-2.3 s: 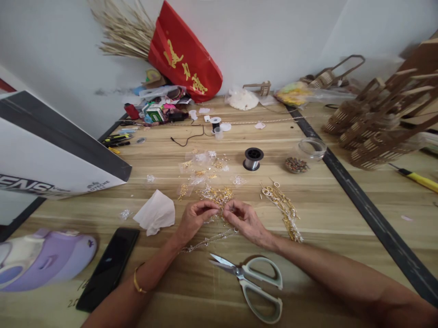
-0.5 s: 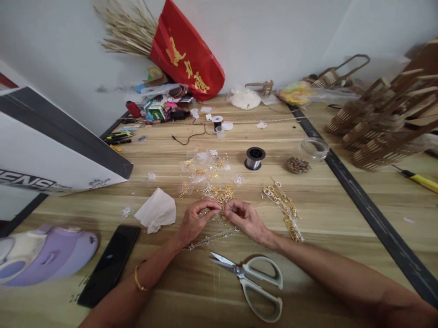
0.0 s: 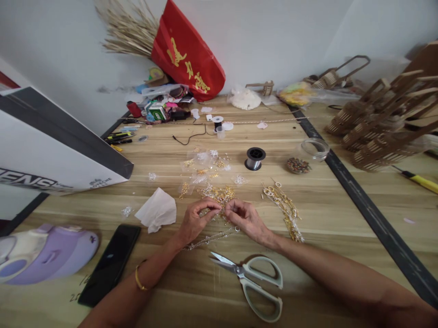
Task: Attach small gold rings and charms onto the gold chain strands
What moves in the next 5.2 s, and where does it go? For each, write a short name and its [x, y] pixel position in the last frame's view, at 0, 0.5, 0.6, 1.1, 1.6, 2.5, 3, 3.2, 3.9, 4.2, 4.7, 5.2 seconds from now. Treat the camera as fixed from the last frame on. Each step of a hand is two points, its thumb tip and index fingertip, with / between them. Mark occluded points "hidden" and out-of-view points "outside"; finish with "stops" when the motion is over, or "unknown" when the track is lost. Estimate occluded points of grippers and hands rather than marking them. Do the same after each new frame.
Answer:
right hand: [225, 212]/[228, 216] [225, 211]/[227, 217] [225, 212]/[227, 217] [223, 212]/[226, 217] [223, 212]/[225, 216] [232, 201]/[227, 203] [229, 205]/[225, 203] [227, 208]/[223, 206] [224, 213]/[222, 213] [228, 208]/[225, 210] [231, 200]/[231, 203] [233, 198]/[232, 201]

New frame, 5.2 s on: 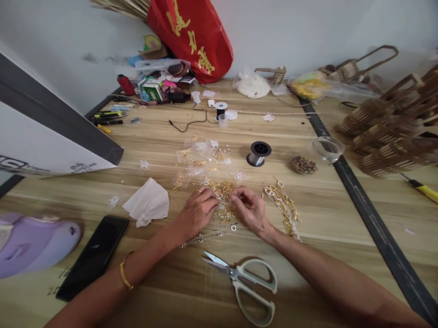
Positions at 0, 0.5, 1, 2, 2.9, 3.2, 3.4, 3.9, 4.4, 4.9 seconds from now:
right hand: [232, 197]/[231, 199] [233, 196]/[232, 197] [233, 195]/[232, 197] [231, 205]/[229, 208] stops

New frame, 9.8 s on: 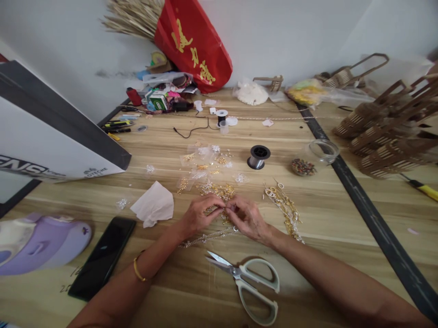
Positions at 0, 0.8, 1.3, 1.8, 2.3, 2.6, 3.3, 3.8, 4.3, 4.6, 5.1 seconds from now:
left hand: [223, 210]/[225, 210] [223, 208]/[220, 204] [224, 211]/[220, 206] [221, 207]/[218, 203] [222, 208]/[220, 205] [222, 209]/[221, 205] [216, 201]/[219, 201] [223, 203]/[225, 205] [224, 202]/[225, 204] [224, 199]/[225, 201] [222, 202]/[221, 202]
right hand: [228, 211]/[226, 212] [226, 211]/[221, 209] [226, 213]/[223, 212] [230, 210]/[229, 205] [226, 212]/[222, 208] [227, 211]/[221, 209] [232, 201]/[230, 203] [232, 198]/[231, 200] [233, 198]/[231, 199] [233, 198]/[231, 199] [233, 206]/[229, 206]

